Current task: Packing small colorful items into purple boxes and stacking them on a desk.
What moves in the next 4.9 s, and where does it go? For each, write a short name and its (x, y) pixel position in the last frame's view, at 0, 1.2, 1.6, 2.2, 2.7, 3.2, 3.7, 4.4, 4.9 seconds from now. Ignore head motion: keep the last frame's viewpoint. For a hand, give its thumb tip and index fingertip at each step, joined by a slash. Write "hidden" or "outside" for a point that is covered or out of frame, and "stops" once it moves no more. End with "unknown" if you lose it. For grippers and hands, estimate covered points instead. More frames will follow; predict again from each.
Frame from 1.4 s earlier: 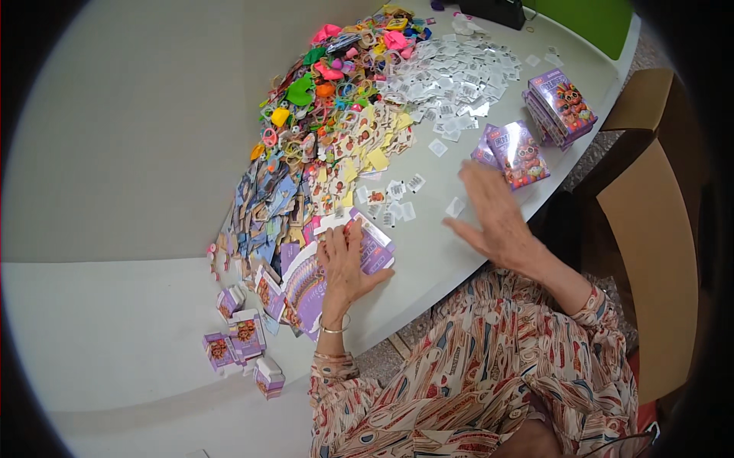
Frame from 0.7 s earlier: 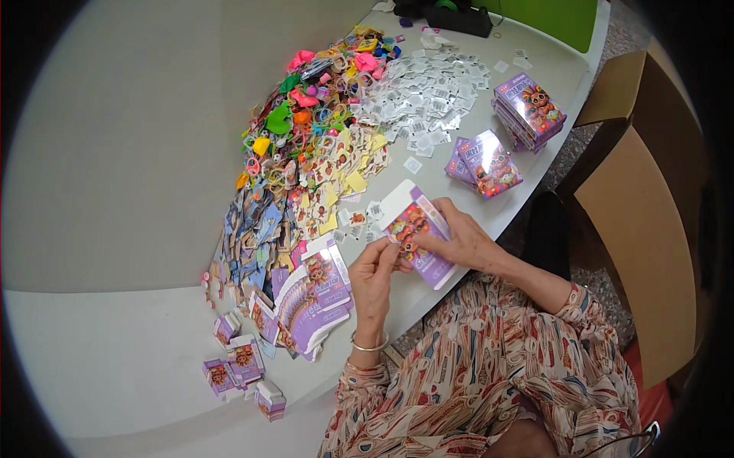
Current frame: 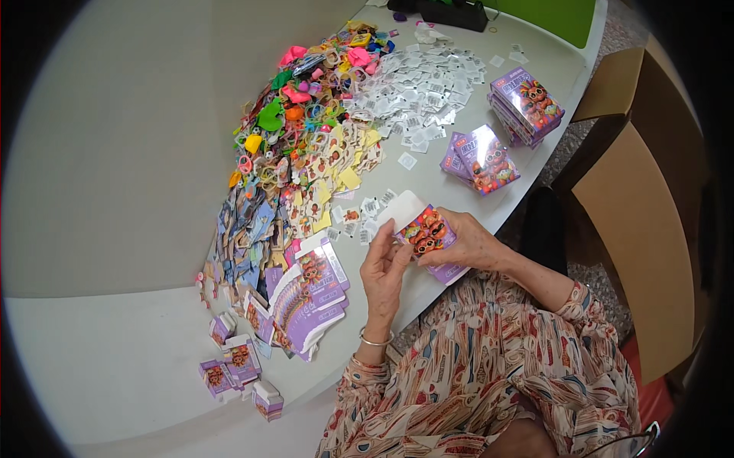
purple printed box: (429, 237) (456, 260) (454, 264) (451, 266) (461, 271) (489, 240) (473, 240) (435, 238) (431, 222)
left hand: (409, 249)/(394, 222) (431, 261)/(423, 230) (422, 255)/(426, 240) (417, 258)/(421, 243) (424, 262)/(427, 245) (431, 233)/(423, 219) (385, 224)/(382, 221) (409, 240)/(410, 229) (352, 184)/(342, 175)
right hand: (424, 263)/(428, 228) (445, 281)/(451, 248) (447, 287)/(453, 251) (444, 288)/(453, 254) (458, 286)/(463, 239) (476, 271)/(486, 213) (469, 274)/(480, 212) (445, 265)/(442, 213) (434, 250)/(443, 198)

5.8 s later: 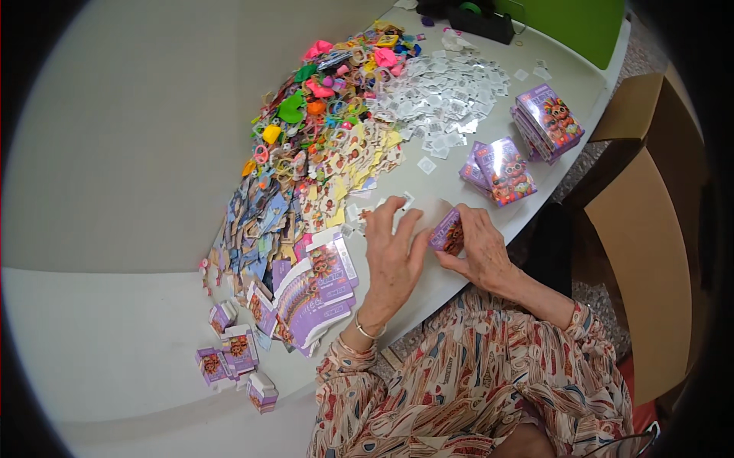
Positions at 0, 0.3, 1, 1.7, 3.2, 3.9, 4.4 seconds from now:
purple printed box: (448, 232) (448, 233) (453, 235) (459, 248) (458, 238) (454, 238) (451, 239)
clear packet with pink striped trinkets: hidden hidden (301, 160) (326, 169) (398, 225) stops
left hand: (426, 232)/(419, 215) (411, 235)/(413, 224) (303, 166)/(295, 170) (316, 176)/(317, 170) (284, 206)/(276, 205) (291, 195)/(280, 196) (272, 196)/(267, 200)
right hand: (442, 253)/(457, 205) (442, 254)/(460, 201) (448, 260)/(464, 211) (451, 268)/(467, 219) (450, 259)/(465, 212) stops

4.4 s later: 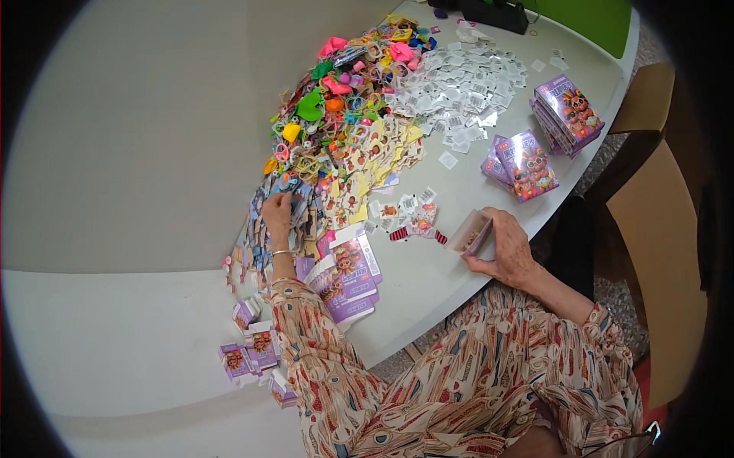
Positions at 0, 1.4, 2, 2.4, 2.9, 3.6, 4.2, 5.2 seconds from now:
clear packet with pink striped trinkets: (421, 224) (421, 224) (421, 224) (421, 224) (421, 224) (421, 224) (426, 223) (436, 192)
brown flat packet: hidden (322, 198) (433, 233) (473, 221) (475, 222) (473, 221) (484, 222) (460, 210)
left hand: (295, 194)/(290, 197) (301, 188)/(303, 195) (398, 234)/(396, 229) (464, 217)/(463, 200) (462, 232)/(462, 212) (461, 240)/(462, 225) (424, 241)/(413, 223) (422, 209)/(420, 197)

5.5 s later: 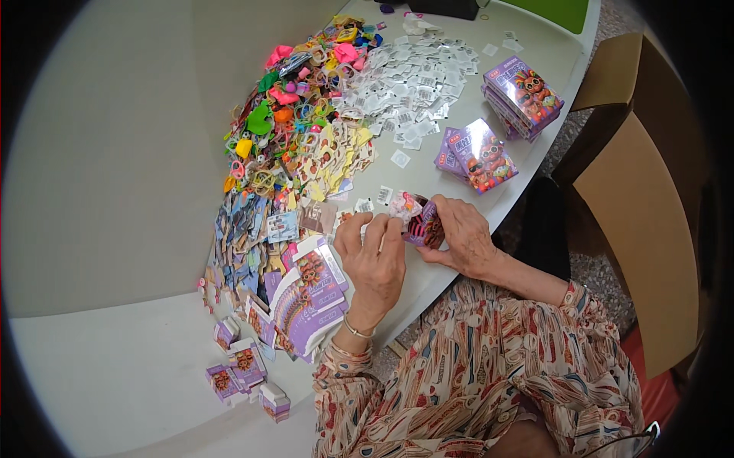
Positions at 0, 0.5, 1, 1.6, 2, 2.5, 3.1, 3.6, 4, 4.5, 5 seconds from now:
left hand: (392, 233)/(395, 220) (397, 223)/(395, 216) (404, 223)/(414, 219) (310, 142)/(305, 146) (312, 151)/(310, 151) (317, 156)/(315, 148) (388, 222)/(389, 210) (406, 236)/(405, 223) (388, 246)/(370, 220) (409, 242)/(396, 222) (408, 240)/(406, 225)
right hand: (424, 248)/(434, 198) (424, 249)/(432, 197) (425, 248)/(432, 197) (425, 249)/(434, 201) (424, 247)/(434, 199) (426, 244)/(437, 198) (422, 245)/(433, 199) (423, 246)/(432, 197) (423, 250)/(417, 198) (420, 246)/(417, 196) (421, 246)/(423, 186)

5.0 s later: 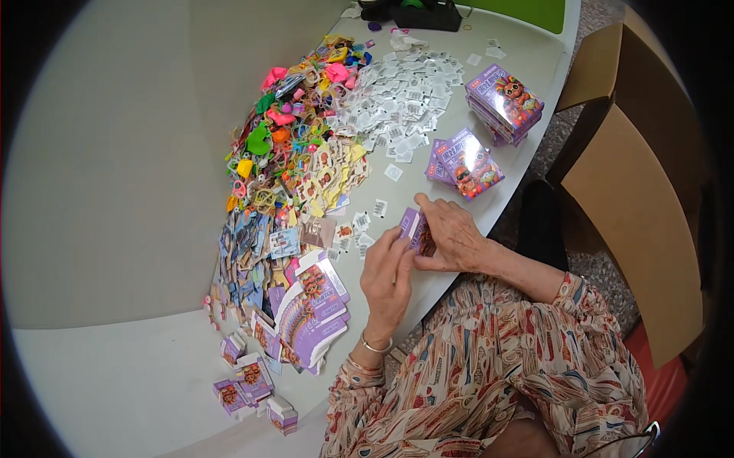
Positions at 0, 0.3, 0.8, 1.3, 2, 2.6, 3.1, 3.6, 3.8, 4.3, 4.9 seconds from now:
purple printed box: (415, 232) (419, 234) (422, 246) (427, 255) (452, 197) (461, 165) (444, 188) (427, 247) (429, 247) (443, 230) (439, 222)
purple printed box: (470, 164) (470, 164) (470, 164) (470, 164) (470, 164) (470, 164) (450, 170) (431, 230) (434, 230) (449, 213) (450, 206)
purple printed box: (437, 165) (437, 165) (437, 165) (437, 165) (437, 165) (446, 163) (454, 162) (429, 211) (430, 211) (448, 198) (446, 192)
purple printed box: hidden hidden hidden hidden hidden hidden hidden (432, 194) (433, 193) (448, 184) (444, 178)
left hand: (404, 248)/(402, 233) (406, 239)/(404, 224) (403, 250)/(402, 231) (412, 270)/(410, 239) (426, 194)/(418, 169) (433, 177)/(402, 156) (439, 210)/(414, 185) (430, 257)/(390, 209) (436, 259)/(400, 201) (442, 222)/(415, 169) (532, 103)/(517, 66)
right hand: (418, 254)/(417, 196) (422, 256)/(422, 204) (427, 268)/(425, 216) (422, 277)/(424, 222) (484, 227)/(513, 168) (489, 168)/(495, 144) (456, 210)/(467, 159) (447, 266)/(445, 195) (448, 266)/(451, 186) (453, 244)/(465, 174) (451, 235)/(467, 168)

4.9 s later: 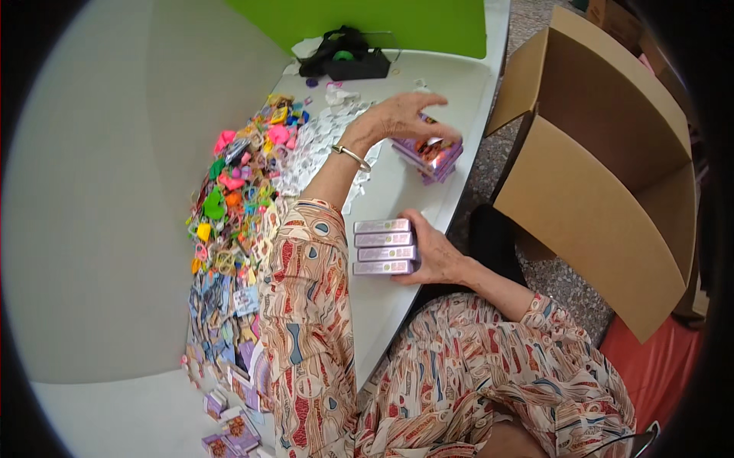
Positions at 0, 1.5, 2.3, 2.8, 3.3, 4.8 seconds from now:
purple printed box: (383, 268) (381, 287) (386, 282) (392, 280) (394, 287) (400, 282)
purple printed box: (387, 253) (388, 270) (393, 264) stops
purple printed box: (383, 239) (383, 254) (387, 250) stops
purple printed box: (382, 226) (386, 242) stops
purple printed box: (429, 144) (396, 214) (378, 222) stops
purple printed box: hidden (398, 201) (385, 208) (386, 207) (383, 214) (380, 207)
purple printed box: hidden (404, 185) (388, 194) (389, 192) (380, 194) (380, 194)
purple printed box: hidden (401, 160) (400, 173) (397, 177) (394, 180) (373, 171)
left hand: (454, 139)/(440, 103) (398, 222)/(409, 187) (394, 176)/(383, 170) (370, 176)/(382, 169) (379, 172)/(388, 180) (409, 292)/(372, 252)
right hand: (397, 277)/(402, 213) (404, 291)/(405, 233) (402, 288)/(413, 223) (410, 294)/(414, 203) (409, 293)/(426, 202) (371, 152)/(380, 135)

